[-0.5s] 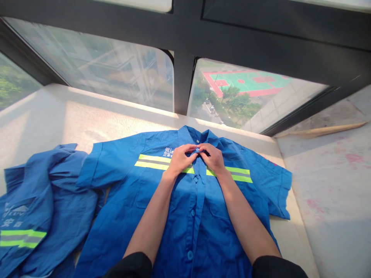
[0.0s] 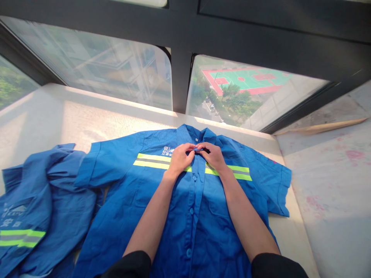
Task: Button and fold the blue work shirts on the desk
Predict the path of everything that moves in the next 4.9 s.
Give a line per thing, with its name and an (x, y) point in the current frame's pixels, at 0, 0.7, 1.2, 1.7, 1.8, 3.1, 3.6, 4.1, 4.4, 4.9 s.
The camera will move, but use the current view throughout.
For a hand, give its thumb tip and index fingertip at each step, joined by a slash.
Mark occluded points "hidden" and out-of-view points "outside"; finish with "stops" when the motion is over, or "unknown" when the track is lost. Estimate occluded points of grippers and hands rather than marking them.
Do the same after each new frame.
left hand: (192, 152)/(197, 148) (193, 151)/(197, 150) (194, 152)/(198, 151) (193, 151)/(197, 152) (192, 150)/(195, 151) (191, 150)/(193, 150) (188, 148)/(193, 145) (195, 153)/(195, 143) stops
right hand: (199, 150)/(197, 150) (200, 151)/(198, 149) (201, 150)/(198, 148) (201, 150)/(196, 146) (200, 149)/(197, 145) (198, 146)/(196, 147) (205, 144)/(202, 139) (201, 146)/(200, 140) (199, 149)/(200, 138) (199, 149)/(201, 138)

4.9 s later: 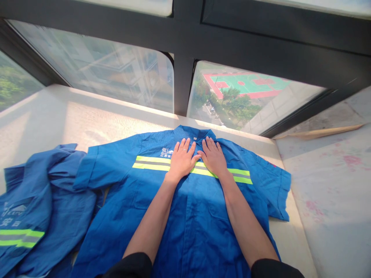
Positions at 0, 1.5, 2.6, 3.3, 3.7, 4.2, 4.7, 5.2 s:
blue work shirt with reflective stripes: (190, 205) (190, 205) (177, 201) (173, 209) (171, 213) (171, 220) (169, 239) (169, 239)
left hand: (199, 156)/(196, 143) (163, 204)/(157, 180) (158, 189)/(152, 173) (202, 214)/(199, 189) (220, 243)/(217, 210) outside/(231, 254) outside outside
right hand: (199, 152)/(201, 141) (201, 194)/(205, 176) (263, 240)/(265, 222) (272, 259)/(270, 261) (259, 210)/(261, 224) (280, 204)/(284, 208) (257, 264)/(257, 240) (266, 262)/(265, 234)

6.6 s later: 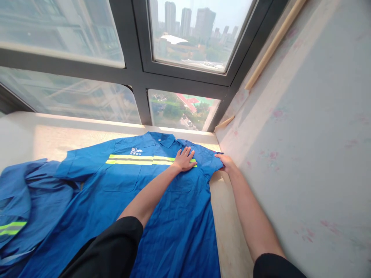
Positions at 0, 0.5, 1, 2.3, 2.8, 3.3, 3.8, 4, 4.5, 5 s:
blue work shirt with reflective stripes: (145, 208) (148, 210) (145, 213) (148, 216) (151, 209) (132, 217) (148, 213) (156, 209) stops
left hand: (196, 163)/(194, 152) (196, 161)/(195, 152) (173, 147)/(177, 143) (160, 149)/(161, 146) (81, 159)/(71, 159) (90, 149)/(71, 129) (114, 170)/(117, 158) (120, 177)/(119, 163) (118, 178)/(119, 165) (127, 211)/(129, 188)
right hand: (214, 156)/(215, 156) (196, 163)/(193, 157) (188, 184)/(186, 173) (189, 187)/(186, 177) (147, 177)/(147, 173) (105, 180)/(106, 171) (145, 152)/(147, 147) (121, 158)/(122, 148) (112, 159)/(116, 150) (121, 177)/(124, 163)

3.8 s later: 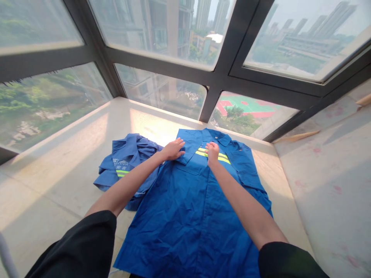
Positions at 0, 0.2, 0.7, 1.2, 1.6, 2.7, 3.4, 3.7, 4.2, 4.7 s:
left hand: (185, 152)/(185, 144) (186, 160)/(184, 148) (185, 160)/(184, 150) (194, 188)/(194, 171) (185, 180)/(178, 166) (182, 180)/(176, 167) (179, 182)/(175, 168) (180, 182)/(174, 168) (221, 220)/(221, 204) outside/(227, 275)
right hand: (208, 144)/(208, 141) (190, 144)/(190, 136) (179, 144)/(180, 137) (190, 160)/(191, 149) (228, 197)/(231, 184) (260, 212)/(266, 201) (278, 230)/(279, 219) (281, 234)/(281, 222) outside/(239, 252) outside/(229, 272)

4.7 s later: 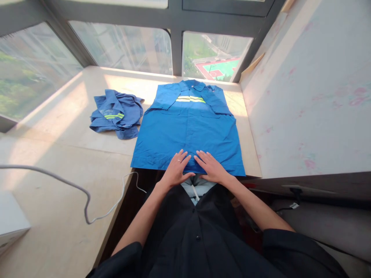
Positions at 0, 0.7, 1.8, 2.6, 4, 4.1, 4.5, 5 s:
blue work shirt with reflective stripes: (188, 127) (188, 126) (188, 122) (192, 118) (187, 113) (187, 113) (187, 113) (187, 123)
left hand: (192, 173)/(191, 157) (176, 161)/(175, 161) (168, 109)/(158, 113) (177, 86)/(170, 90) (183, 103)/(181, 97) (178, 103)/(179, 97) (165, 103)/(163, 96) (164, 110)/(163, 104)
right hand: (201, 175)/(194, 157) (207, 161)/(205, 158) (231, 108)/(231, 116) (209, 84)/(209, 89) (192, 103)/(195, 97) (197, 104)/(199, 97) (209, 104)/(211, 99) (212, 114)/(215, 107)

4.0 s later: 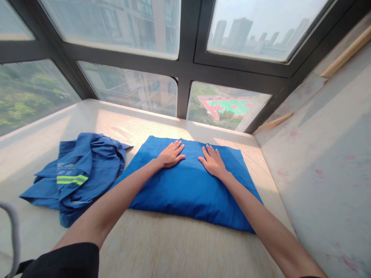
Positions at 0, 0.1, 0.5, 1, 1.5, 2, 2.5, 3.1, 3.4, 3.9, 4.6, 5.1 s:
blue work shirt with reflective stripes: (190, 181) (190, 181) (190, 181) (188, 200) (189, 239) (194, 253) outside outside outside outside (196, 257) (204, 245)
left hand: (185, 156)/(184, 146) (179, 156)/(181, 146) (162, 153)/(161, 142) (158, 165)/(158, 154) (153, 187)/(153, 171) (155, 193)/(153, 179) (184, 238)/(182, 215) (129, 234)/(123, 211) (125, 237)/(124, 216) outside outside outside
right hand: (198, 157)/(201, 148) (204, 159)/(207, 149) (220, 162)/(223, 153) (225, 177)/(228, 165) unknown

